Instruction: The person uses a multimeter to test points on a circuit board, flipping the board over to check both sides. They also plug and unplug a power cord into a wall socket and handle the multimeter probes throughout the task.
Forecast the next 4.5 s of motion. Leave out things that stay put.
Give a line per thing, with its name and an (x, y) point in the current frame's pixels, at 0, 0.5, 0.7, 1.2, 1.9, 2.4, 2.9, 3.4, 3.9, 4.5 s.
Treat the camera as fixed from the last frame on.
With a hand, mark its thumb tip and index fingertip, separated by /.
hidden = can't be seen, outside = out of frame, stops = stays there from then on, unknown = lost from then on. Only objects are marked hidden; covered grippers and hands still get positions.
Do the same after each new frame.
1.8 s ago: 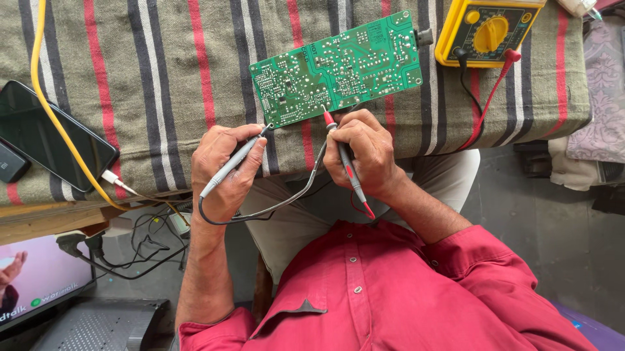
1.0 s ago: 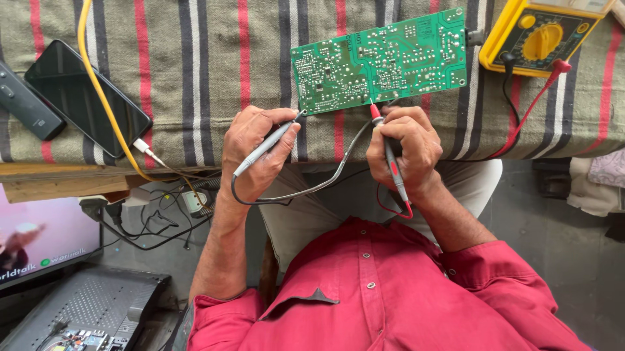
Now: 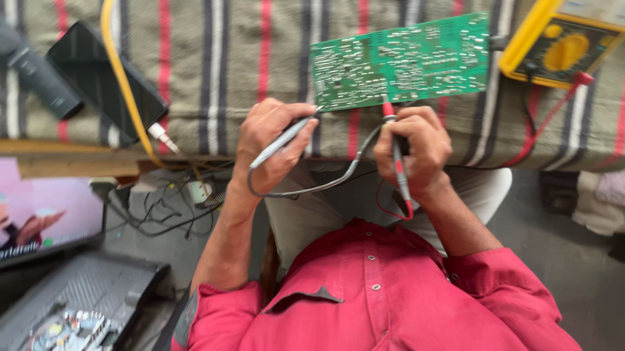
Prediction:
red-tipped multimeter probe: (397, 158) (402, 151) (386, 153) (367, 135) (362, 137) (359, 140) (362, 137) (383, 120) (394, 91) (377, 100)
right hand: (388, 125)/(394, 128) (391, 121)/(398, 123) (369, 126)/(383, 124) (348, 115)/(354, 109) (347, 114)/(349, 106) (344, 117)/(349, 107) (346, 117)/(351, 106) (367, 97)/(370, 93) (367, 76)/(375, 82) (356, 85)/(362, 81)

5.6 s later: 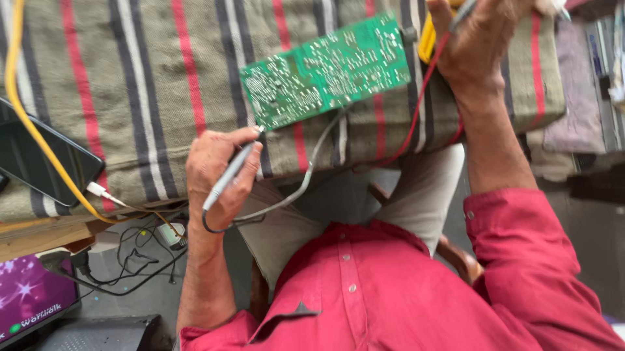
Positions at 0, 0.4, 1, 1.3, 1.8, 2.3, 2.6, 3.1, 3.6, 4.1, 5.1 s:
red-tipped multimeter probe: (484, 31) (536, 7) (508, 6) (487, 45) (483, 40) (401, 124) (361, 144) (355, 146) (353, 149) (354, 150) (349, 149)

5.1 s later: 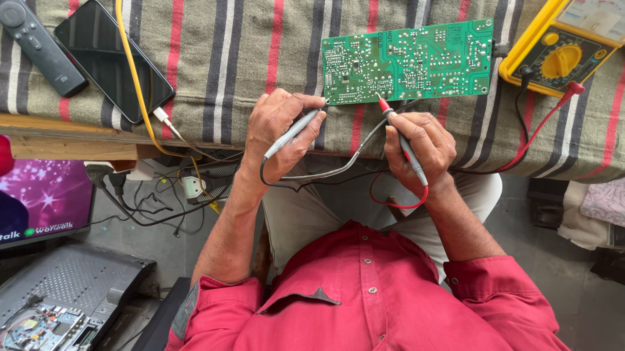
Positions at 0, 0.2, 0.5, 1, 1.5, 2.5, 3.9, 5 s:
green circuit board: (408, 63) (408, 63) (408, 63) (408, 63) (408, 63) outside outside outside
red-tipped multimeter probe: (404, 144) (407, 142) (416, 125) (538, 119) (522, 118) (495, 102) (414, 39) (420, 36)
gray multimeter probe with black lead: (293, 132) (293, 132) (294, 132) (294, 133) (316, 126) outside outside outside
left hand: (323, 116)/(321, 104) (323, 115)/(320, 103) (324, 115)/(322, 103) (316, 103)/(315, 89) (333, 107)/(325, 85) outside outside (305, 12)/(304, 2)
right hand: (387, 123)/(393, 115) (390, 122)/(397, 114) (396, 101)/(405, 94) (530, 99)/(531, 89) (512, 98)/(512, 92) (476, 84)/(482, 75) (393, 26)/(390, 12) (402, 21)/(403, 14)

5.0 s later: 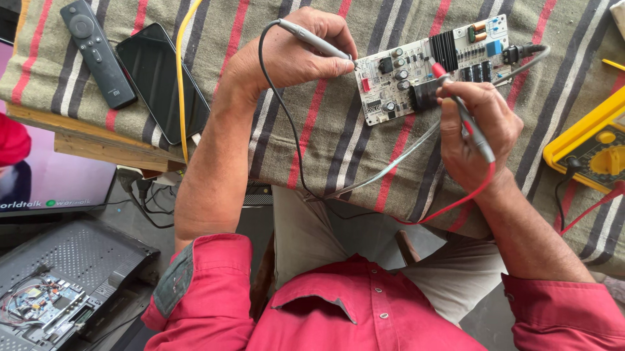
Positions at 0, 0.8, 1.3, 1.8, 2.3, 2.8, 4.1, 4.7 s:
green circuit board: (433, 70) (469, 125) (472, 129) (472, 136) stops
red-tipped multimeter probe: (464, 113) (468, 166) (467, 170) (459, 195) (454, 196) stops
gray multimeter probe with black lead: (314, 40) (337, 196) (344, 219) (346, 232) (344, 234) stops
left hand: (353, 68)/(353, 57) (379, 182)/(383, 162) (384, 204)/(386, 187) (382, 207)/(385, 192) (378, 211)/(382, 194) (375, 214)/(383, 196) stops
right hand: (448, 95)/(450, 90) (435, 159)/(440, 144) (449, 176)/(441, 161) (451, 198)/(435, 181) (446, 199)/(430, 184) stops

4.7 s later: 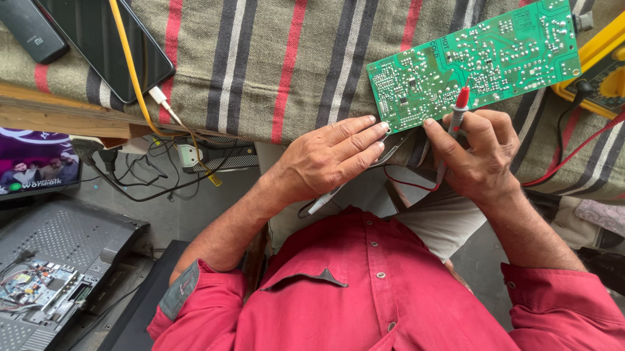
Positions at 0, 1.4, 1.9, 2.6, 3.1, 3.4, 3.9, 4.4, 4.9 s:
red-tipped multimeter probe: (450, 135) (455, 148) (458, 148) (492, 148) (487, 148) (491, 148) (492, 149) (493, 151) (498, 165)
left hand: (367, 162)/(378, 145) (365, 159)/(377, 141) (362, 158)/(376, 140) (373, 157)/(374, 139) (373, 150)/(376, 131) stops
right hand: (438, 139)/(426, 123) (431, 139)/(430, 134) (433, 139)/(433, 136) (472, 137)/(494, 132) (470, 132)/(487, 128) (473, 133)/(487, 127) (474, 134)/(487, 126) (476, 137)/(490, 121) (480, 135)/(479, 123)

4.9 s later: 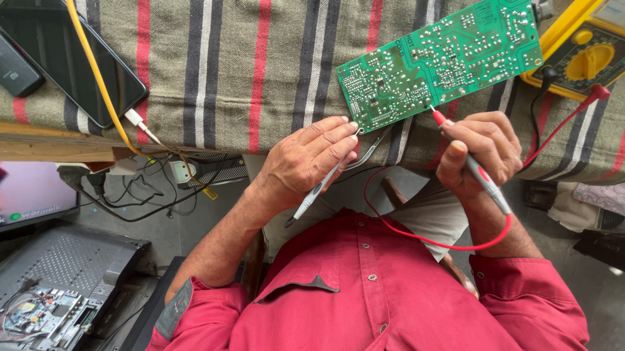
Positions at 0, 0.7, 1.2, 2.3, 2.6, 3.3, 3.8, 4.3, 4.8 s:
red-tipped multimeter probe: (472, 163) (467, 154) (464, 152) (456, 155) (454, 155) (447, 156) (444, 156) (437, 157) (434, 156)
right hand: (452, 135)/(451, 124) (446, 124)/(447, 118) (443, 123)/(444, 116) (439, 124)/(439, 119) (435, 126)/(436, 121) (428, 126)/(429, 119) (426, 127)/(426, 120) (421, 127)/(421, 121) (419, 125)/(419, 120)

